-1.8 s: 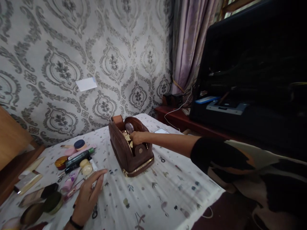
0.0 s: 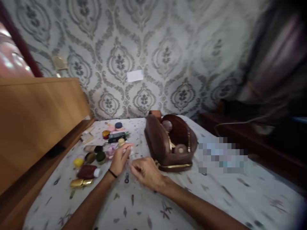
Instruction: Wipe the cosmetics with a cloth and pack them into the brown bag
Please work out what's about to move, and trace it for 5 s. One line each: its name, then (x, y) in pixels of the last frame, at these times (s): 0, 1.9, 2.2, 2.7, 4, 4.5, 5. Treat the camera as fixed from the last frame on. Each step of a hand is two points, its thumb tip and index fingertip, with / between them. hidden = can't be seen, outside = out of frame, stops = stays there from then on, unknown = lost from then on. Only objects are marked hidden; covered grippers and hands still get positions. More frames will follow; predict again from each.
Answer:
white wiping cloth: (128, 151) (94, 132) (128, 147) (125, 146) (122, 149) (134, 158) (123, 153)
square gold compact with glitter lid: (88, 137) (100, 132) (135, 146) (134, 148) (132, 151) (133, 147) (131, 151)
left hand: (130, 147)/(134, 146) (102, 131)/(98, 127) (134, 152)/(130, 135) (124, 148)/(123, 136) (122, 145)/(124, 145) (135, 157)/(139, 151) (126, 149)/(128, 144)
right hand: (130, 165)/(138, 173) (127, 155)/(128, 166) (141, 145)/(130, 146) (140, 145)/(130, 146) (138, 147)/(128, 147) stops

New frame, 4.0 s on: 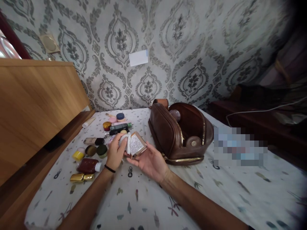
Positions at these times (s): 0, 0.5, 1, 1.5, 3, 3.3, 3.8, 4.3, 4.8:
white wiping cloth: (126, 142) (140, 152) (127, 146) (126, 142) (132, 148) (129, 148) (127, 148) (127, 142) (128, 141)
square gold compact with glitter lid: (137, 144) (138, 140) (137, 144) (139, 142) (143, 136) (141, 137) (140, 140) (136, 141) (135, 140)
left hand: (126, 137)/(128, 137) (141, 151)/(146, 145) (130, 141)/(133, 136) (126, 138)/(128, 133) (136, 146)/(134, 135) (132, 141)/(131, 133) (129, 140)/(130, 132) (131, 141)/(128, 130) (133, 144)/(131, 132)
right hand: (144, 139)/(133, 140) (142, 141)/(137, 142) (142, 141)/(135, 141) (146, 138)/(137, 139) (150, 136)/(140, 135) (147, 138)/(145, 135) (142, 145)/(144, 130) (143, 140)/(142, 133) (144, 140)/(147, 137)

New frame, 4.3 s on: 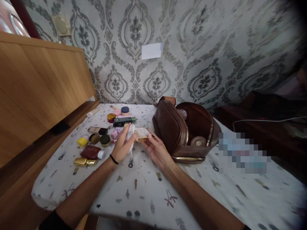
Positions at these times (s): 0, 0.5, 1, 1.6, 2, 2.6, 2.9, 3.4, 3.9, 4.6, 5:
white wiping cloth: (131, 134) (132, 133) (137, 134) (145, 141) (141, 136) (133, 134) (138, 135) (141, 138) (136, 143) (131, 142) (138, 137)
square gold compact with glitter lid: (142, 134) (142, 133) (143, 138) (143, 137) (143, 136) (141, 136) (143, 136) (148, 131) (150, 131) (145, 137) (144, 142)
left hand: (135, 134)/(133, 123) (137, 137)/(136, 125) (139, 138)/(138, 124) (140, 145)/(150, 135) (138, 140)/(146, 131) (132, 133)/(136, 127) (136, 137)/(141, 128) (140, 141)/(145, 132) (138, 136)/(136, 135) (135, 134)/(135, 135) (139, 138)/(145, 134)
right hand: (147, 134)/(147, 127) (149, 134)/(151, 131) (145, 136)/(146, 136) (147, 136)/(144, 134) (144, 139)/(140, 138) (146, 140)/(141, 137) (143, 140)/(139, 136) (155, 131)/(146, 132) (148, 137)/(146, 132) (140, 145)/(140, 135) (140, 150)/(140, 135)

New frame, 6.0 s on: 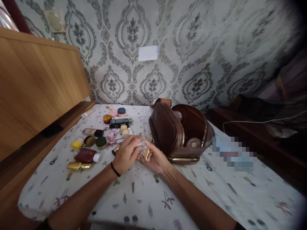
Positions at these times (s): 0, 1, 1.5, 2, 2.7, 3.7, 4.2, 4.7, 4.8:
white wiping cloth: (141, 148) (131, 139) (131, 140) (132, 140) (132, 140) (132, 141) (130, 140) (126, 134) (125, 133)
square gold compact with glitter lid: (147, 151) (188, 106) hidden hidden hidden hidden hidden hidden hidden
left hand: (140, 145)/(146, 140) (132, 135)/(130, 131) (132, 135)/(128, 131) (132, 137)/(130, 132) (134, 138)/(131, 133) (134, 140)/(132, 134) (132, 139)/(129, 133) (126, 131)/(126, 128) (126, 131)/(127, 127)
right hand: (144, 141)/(140, 139) (187, 102)/(179, 98) (187, 115)/(184, 107) unknown

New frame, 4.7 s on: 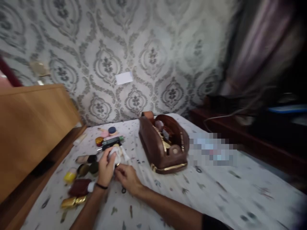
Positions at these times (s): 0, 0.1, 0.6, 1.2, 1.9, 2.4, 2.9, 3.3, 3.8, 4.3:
white wiping cloth: (115, 155) (114, 155) (96, 151) (68, 150) (81, 159) (81, 160) (98, 161) (118, 163) (122, 164) (111, 163)
foundation bottle with black cap: (86, 159) (86, 159) (86, 159) (86, 159) (86, 159) (87, 161) (106, 158) (126, 155) (127, 155) (120, 176)
left hand: (114, 153)/(114, 149) (114, 152)/(115, 149) (95, 144)/(96, 142) (67, 148)/(67, 146) (84, 160)/(85, 156) (86, 161)/(87, 156) unknown
right hand: (116, 173)/(114, 178) (116, 173)/(114, 179) (114, 174)/(115, 182) (114, 175)/(114, 182) (113, 176)/(112, 183) (116, 178)/(113, 183) (116, 177)/(114, 182) (126, 157)/(120, 154) (128, 153)/(120, 158) (116, 168)/(115, 175)

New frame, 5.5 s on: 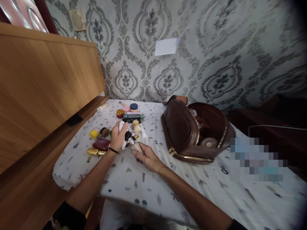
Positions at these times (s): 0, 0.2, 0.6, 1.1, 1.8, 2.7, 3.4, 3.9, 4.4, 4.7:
white wiping cloth: (123, 132) (127, 132) (132, 133) (128, 131) (142, 135) (142, 139) (131, 133) (142, 138) (132, 145) (133, 145)
foundation bottle with black cap: (134, 143) (135, 145) (137, 146) (139, 149) (148, 146) (147, 146) (141, 150) (143, 153) (141, 144) (142, 144)
left hand: (128, 123)/(127, 128) (132, 126)/(130, 131) (136, 131)/(135, 134) (133, 128)/(133, 131) (145, 139)/(144, 124) (140, 134)/(147, 128) (135, 127)/(138, 128) (146, 139)/(148, 133) (134, 123)/(141, 129) (132, 122)/(144, 128)
right hand: (133, 152)/(136, 153) (133, 151)/(136, 153) (133, 151)/(136, 152) (138, 142)/(136, 150) (150, 141)/(145, 148) (142, 147)/(145, 147) (141, 157)/(138, 148) (143, 158)/(141, 145) (142, 150)/(142, 145) (146, 147)/(143, 144)

